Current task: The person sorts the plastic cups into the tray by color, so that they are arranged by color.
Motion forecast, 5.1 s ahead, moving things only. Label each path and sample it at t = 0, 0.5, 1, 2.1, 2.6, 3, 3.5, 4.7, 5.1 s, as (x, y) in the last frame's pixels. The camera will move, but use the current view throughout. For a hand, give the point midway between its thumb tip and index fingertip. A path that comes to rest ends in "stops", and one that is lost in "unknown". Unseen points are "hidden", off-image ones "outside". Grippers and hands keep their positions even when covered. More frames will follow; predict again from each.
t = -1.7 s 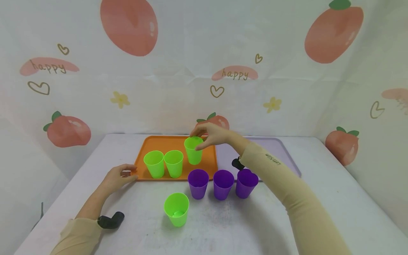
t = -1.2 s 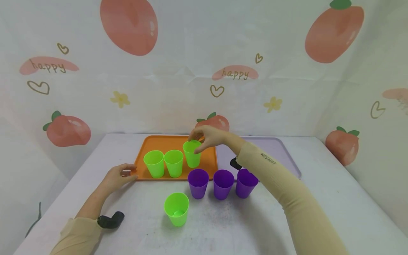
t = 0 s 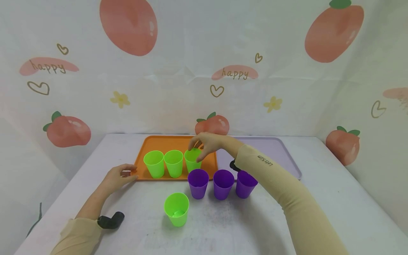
right hand: (191, 158) (190, 157) (191, 145) (194, 170) (191, 184) (187, 196) (182, 203) (174, 208) (176, 203)

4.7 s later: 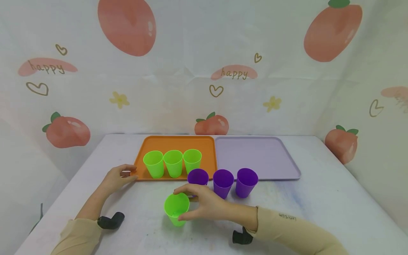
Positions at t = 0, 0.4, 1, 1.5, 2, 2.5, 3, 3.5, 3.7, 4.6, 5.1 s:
green plastic cup: (177, 210) (180, 205) (187, 195) (192, 186) (199, 170) (206, 159) (212, 151) (215, 146) (215, 145) (212, 151) (211, 157)
right hand: (174, 208) (176, 203) (185, 193) (191, 183) (199, 166) (205, 154) (212, 145) (216, 140) (216, 140) (211, 146) (208, 152)

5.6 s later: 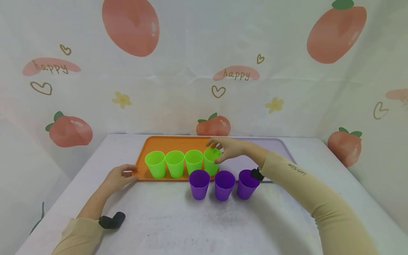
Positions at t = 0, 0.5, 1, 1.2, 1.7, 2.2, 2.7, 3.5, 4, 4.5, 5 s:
left hand: (135, 174) (134, 174) (135, 174) (135, 175) (135, 175) (135, 174) (134, 172) (171, 164) (198, 179) stops
right hand: (208, 156) (208, 157) (211, 146) (218, 142) (254, 144) (288, 159) (295, 171) stops

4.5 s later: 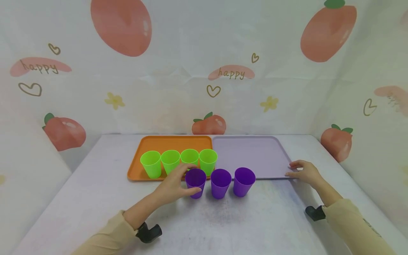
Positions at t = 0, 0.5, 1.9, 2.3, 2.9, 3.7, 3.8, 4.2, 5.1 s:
purple plastic cup: (196, 183) (196, 182) (203, 151) (219, 146) (229, 152) (229, 160) stops
left hand: (197, 180) (197, 179) (203, 148) (219, 143) (229, 147) (229, 157) (229, 158) (230, 159) (223, 164)

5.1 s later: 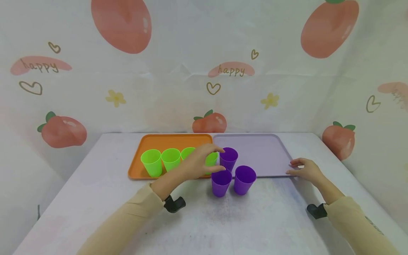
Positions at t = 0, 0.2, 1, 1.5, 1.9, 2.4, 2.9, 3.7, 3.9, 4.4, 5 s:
purple plastic cup: (221, 183) (221, 183) (221, 182) (221, 181) (221, 181) (220, 180) (220, 175) (221, 165) (221, 162) (226, 150) (235, 142)
left hand: (223, 162) (221, 171) (219, 177) (222, 177) (222, 176) (221, 175) (220, 170) (220, 162) (221, 158) (225, 145) (234, 138)

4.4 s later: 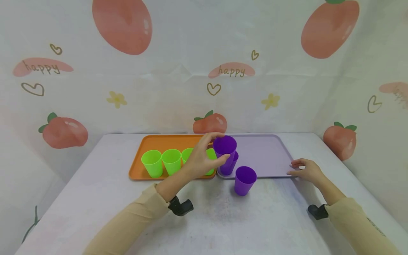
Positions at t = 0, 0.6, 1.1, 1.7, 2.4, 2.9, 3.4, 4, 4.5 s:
purple plastic cup: (226, 150) (235, 142) (242, 144) (248, 151) (249, 157) stops
left hand: (225, 146) (234, 138) (242, 140) (248, 148) (249, 155) (248, 155) (247, 152) (239, 158) (243, 176)

